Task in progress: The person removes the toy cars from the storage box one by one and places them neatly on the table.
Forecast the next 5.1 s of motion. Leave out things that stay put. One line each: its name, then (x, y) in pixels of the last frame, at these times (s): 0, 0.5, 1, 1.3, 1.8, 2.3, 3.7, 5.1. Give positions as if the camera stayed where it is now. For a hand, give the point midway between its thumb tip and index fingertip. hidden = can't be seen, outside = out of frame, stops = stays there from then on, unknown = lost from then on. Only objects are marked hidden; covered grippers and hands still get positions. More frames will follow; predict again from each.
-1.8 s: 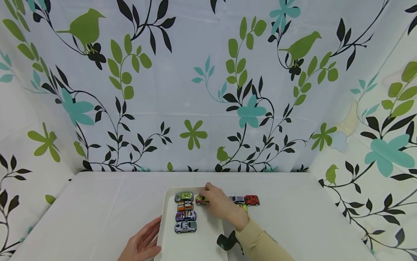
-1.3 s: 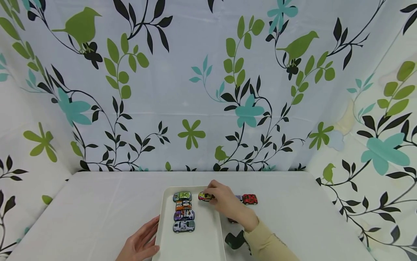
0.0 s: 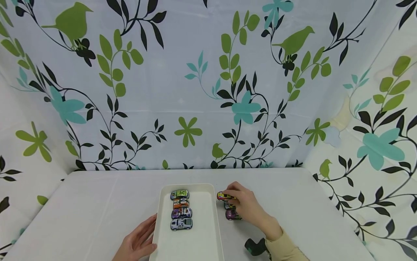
yellow toy car with red trim: (225, 196) (237, 198) (245, 200) (248, 201) (251, 203) stops
right hand: (222, 197) (234, 198) (242, 201) (245, 201) (249, 202) (248, 203) (240, 203) (183, 212)

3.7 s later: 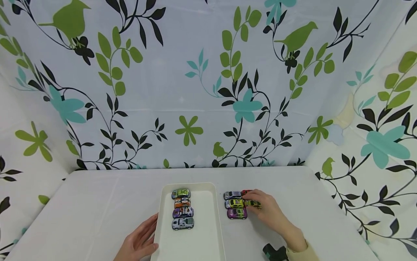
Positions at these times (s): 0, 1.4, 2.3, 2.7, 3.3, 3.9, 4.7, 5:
silver-white toy car: (183, 223) (183, 223) (182, 225) (183, 227) (189, 227) (208, 215) (230, 213) (237, 214)
right hand: (241, 202) (184, 212) (181, 224) (183, 226) (190, 225) (207, 215) (229, 212) (236, 212)

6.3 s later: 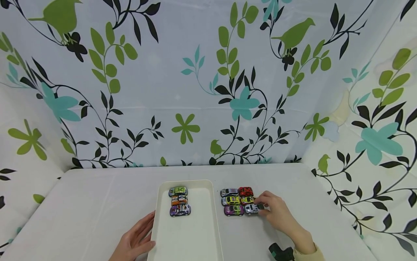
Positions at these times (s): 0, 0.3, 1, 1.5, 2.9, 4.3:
right hand: (253, 207) (252, 210) (252, 209) (248, 207) (179, 208) (182, 212)

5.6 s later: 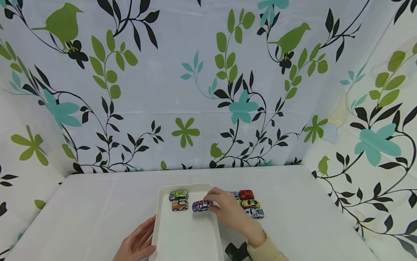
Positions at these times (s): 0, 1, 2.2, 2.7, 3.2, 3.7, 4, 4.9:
purple and white toy car: (202, 206) (232, 196) (262, 192) stops
right hand: (203, 204) (236, 195) (264, 191) (263, 194) (263, 193) (259, 191) (253, 190) (193, 197)

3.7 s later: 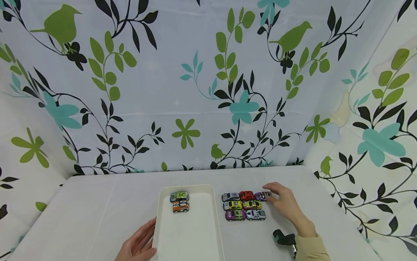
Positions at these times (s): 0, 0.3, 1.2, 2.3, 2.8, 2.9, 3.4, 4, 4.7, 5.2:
orange and white toy car: (180, 207) (180, 207) (180, 207) (182, 209) (184, 211) (185, 211) (190, 210) (206, 204) (242, 202) (254, 201)
right hand: (261, 192) (254, 192) (194, 199) (182, 207) (184, 209) (184, 210) (189, 209) (205, 204) (239, 200) (252, 201)

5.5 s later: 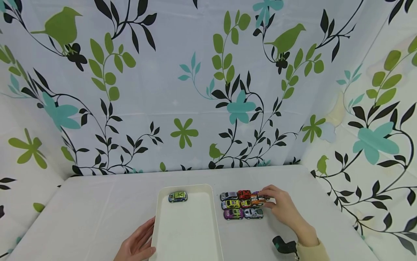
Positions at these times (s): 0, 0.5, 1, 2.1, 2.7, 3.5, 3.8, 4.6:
right hand: (257, 199) (266, 200) (266, 203) (251, 200) (216, 197) (178, 198) (175, 199) (181, 199)

